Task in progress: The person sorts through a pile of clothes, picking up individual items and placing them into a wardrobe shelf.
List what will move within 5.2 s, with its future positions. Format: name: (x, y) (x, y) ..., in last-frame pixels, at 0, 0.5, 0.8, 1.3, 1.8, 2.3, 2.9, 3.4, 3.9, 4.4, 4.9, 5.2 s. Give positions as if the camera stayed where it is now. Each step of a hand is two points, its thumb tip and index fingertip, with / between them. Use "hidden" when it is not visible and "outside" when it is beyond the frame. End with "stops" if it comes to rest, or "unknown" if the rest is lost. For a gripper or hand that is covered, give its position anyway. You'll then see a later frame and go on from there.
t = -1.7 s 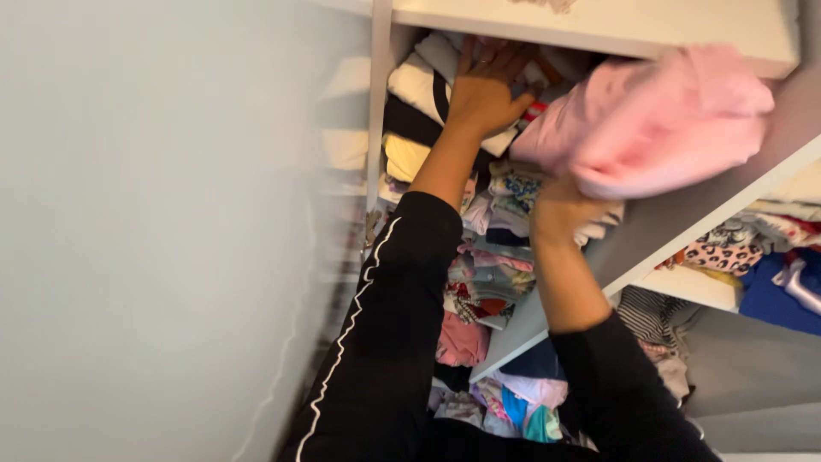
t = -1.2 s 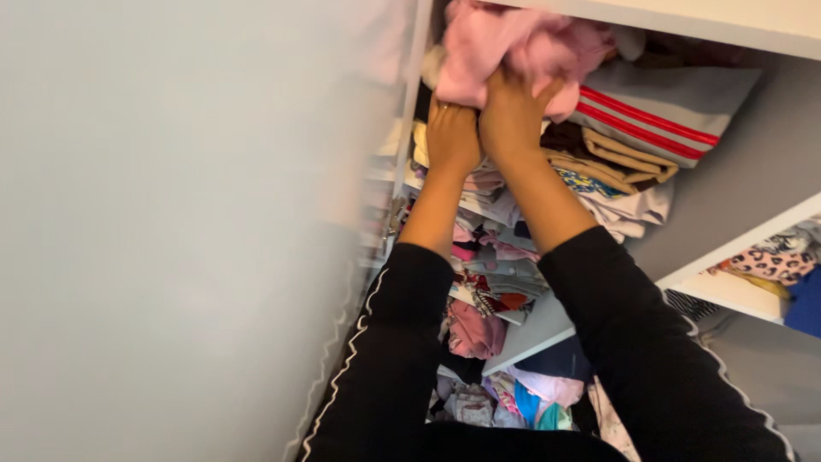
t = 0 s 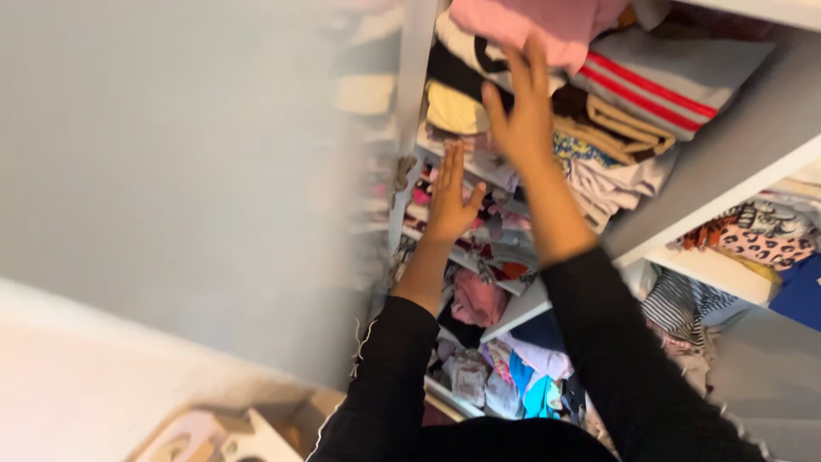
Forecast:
left hand: (483, 187)/(456, 147) (438, 413)/(428, 400) outside outside outside outside outside unknown
right hand: (483, 95)/(502, 55) (456, 391)/(445, 377) outside outside outside outside outside outside outside outside outside outside

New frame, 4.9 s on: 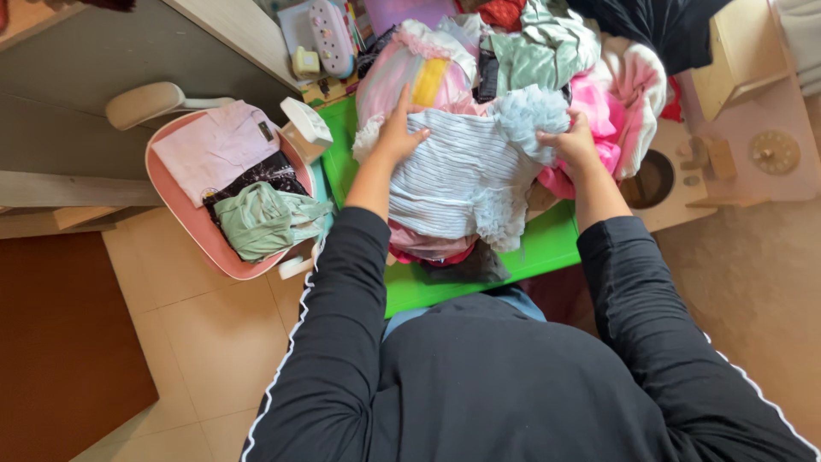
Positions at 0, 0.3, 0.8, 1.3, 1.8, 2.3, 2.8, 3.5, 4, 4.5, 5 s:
light blue ribbed top with ruffled sleeves: (462, 169) (464, 167) (451, 197) (445, 199) (432, 198) (372, 217) (359, 214) (345, 207) (341, 213) (339, 228) (423, 206)
dusty pink dress: (430, 244) (430, 244) (430, 244) (430, 244) (430, 244) (430, 244) (430, 244) (430, 244) (430, 244) (456, 136) (587, 284)
left hand: (426, 134)/(406, 86) (418, 133)/(415, 117) (388, 171)/(398, 167) (453, 253)/(472, 196) (427, 244)/(443, 180) (414, 230)/(392, 202) (351, 227)/(370, 209) (325, 209)/(355, 192) (322, 216)/(337, 202) (330, 224)/(343, 211) (409, 188)/(429, 183)
right hand: (537, 136)/(563, 108) (545, 150)/(568, 123) (519, 215)/(529, 193) (497, 223)/(499, 208) (478, 221)/(483, 203) (414, 221)/(425, 197) (386, 211)/(405, 196) (382, 212)/(390, 181) (422, 177)/(432, 108) (498, 99)/(515, 97) (690, 283)/(734, 264)

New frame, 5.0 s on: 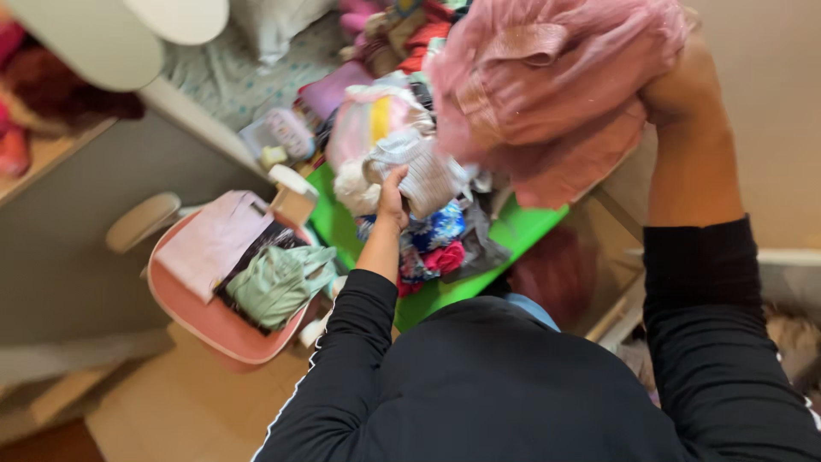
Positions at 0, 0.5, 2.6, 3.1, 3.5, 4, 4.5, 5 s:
light blue ribbed top with ruffled sleeves: (421, 173) (580, 222) hidden hidden hidden hidden hidden hidden
dusty pink dress: (558, 90) (643, 169) hidden hidden hidden hidden hidden hidden
left hand: (404, 170)/(417, 164) (575, 190)/(600, 191) unknown
right hand: (611, 43)/(626, 25) (662, 214)/(693, 178) unknown

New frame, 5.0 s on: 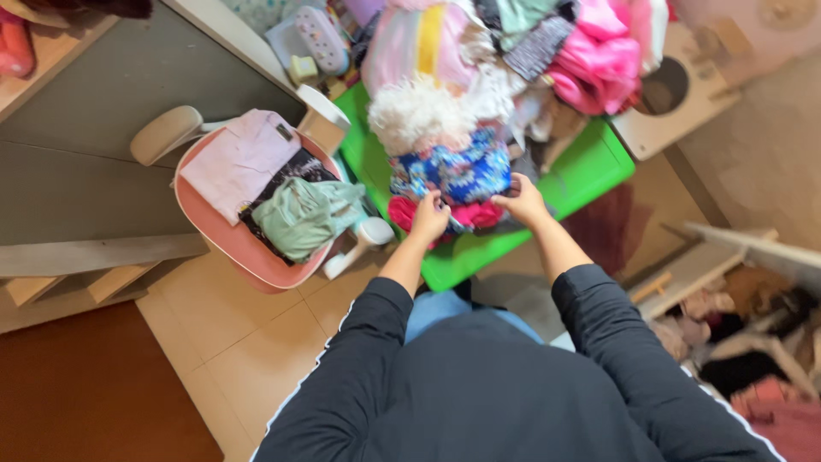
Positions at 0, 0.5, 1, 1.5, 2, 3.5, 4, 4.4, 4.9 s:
blue floral and red clothes bundle: (452, 182) (430, 198) (428, 207) (443, 179) (615, 250) hidden hidden hidden hidden
peach garment with fluffy white trim: (421, 118) (421, 118) (410, 125) (473, 87) (723, 212) hidden hidden hidden hidden
left hand: (450, 203)/(439, 187) (409, 182)/(432, 189) (420, 204)/(380, 208) (434, 179)/(401, 165) (665, 230)/(680, 228) unknown
right hand: (490, 200)/(508, 173) (439, 201)/(435, 195) (415, 148)/(418, 101) (478, 116)/(502, 77) (638, 246)/(784, 192) unknown

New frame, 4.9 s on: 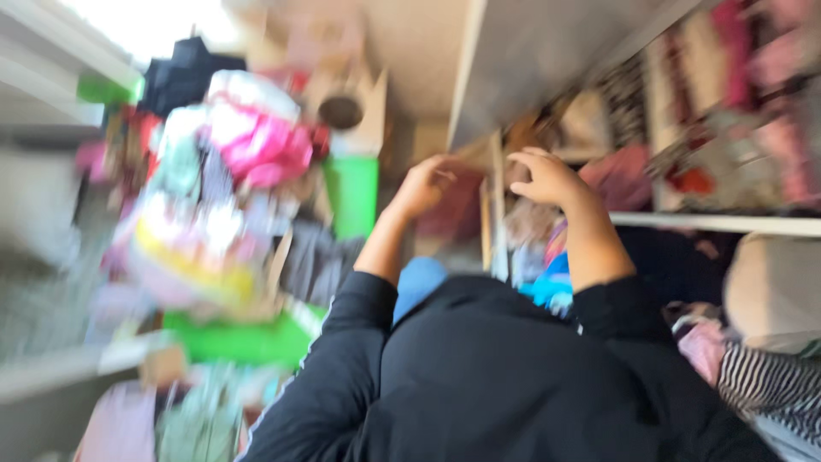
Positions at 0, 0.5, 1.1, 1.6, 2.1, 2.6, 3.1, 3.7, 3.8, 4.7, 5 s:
black speckled garment: (216, 177) (216, 177) (216, 177) (216, 177) (164, 143) (141, 230) (130, 287) (159, 266) (166, 249) (196, 320) (169, 444)
mint green garment: (180, 164) (180, 164) (180, 164) (180, 164) (119, 134) (159, 182) (149, 306) stops
left hand: (448, 178)/(455, 160) (326, 250)/(323, 238) (234, 249)/(220, 242) (232, 231)/(207, 224) (218, 228)/(202, 227) (110, 248)/(86, 257) (102, 308)/(61, 317) (149, 343)/(129, 350) (174, 327)/(163, 328) (215, 352)/(233, 356) outside
right hand: (516, 181)/(513, 149) (365, 247)/(357, 230) (234, 195)/(220, 180) (191, 182)/(154, 175) (161, 132)/(152, 126) (150, 212)/(127, 207) (96, 258)/(19, 244) (102, 232)/(80, 222) (118, 217)/(104, 212) (178, 324)/(169, 323) (129, 444)/(111, 439)

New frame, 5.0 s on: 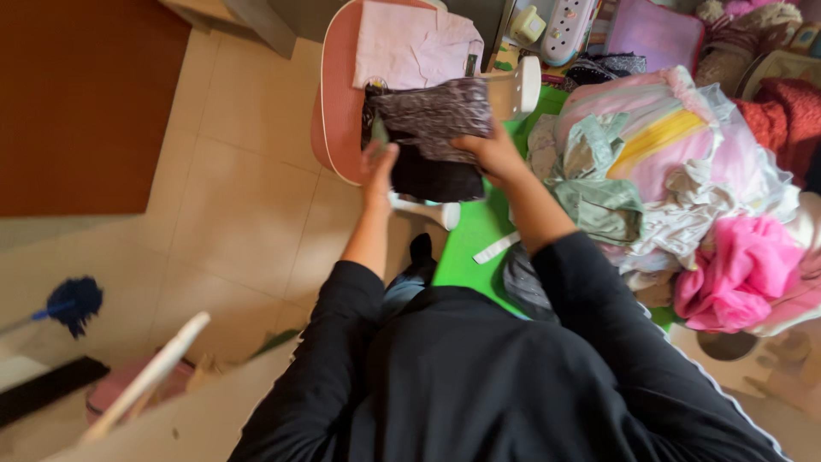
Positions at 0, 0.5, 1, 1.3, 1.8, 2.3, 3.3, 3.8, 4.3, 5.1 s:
black speckled garment: (434, 139) (416, 124) (426, 134) stops
mint green garment: (597, 180) (597, 180) (573, 195) (646, 192) outside (737, 232) (758, 196) (483, 152) (394, 106) (416, 121)
left hand: (396, 151)/(384, 143) (421, 156)/(420, 127) (545, 222)/(566, 165) (655, 190)/(664, 137) outside (625, 264)/(641, 265) (683, 200)/(669, 173) (477, 147)/(476, 134) (428, 143)/(415, 101) (563, 209)/(570, 171)
right hand: (459, 144)/(466, 112) (580, 198)/(616, 170) (584, 215)/(588, 189) (665, 256)/(699, 188) outside (659, 295)/(670, 277) (704, 222)/(750, 190) (511, 205)/(536, 149) (510, 198)/(520, 180) (713, 230)/(714, 215)

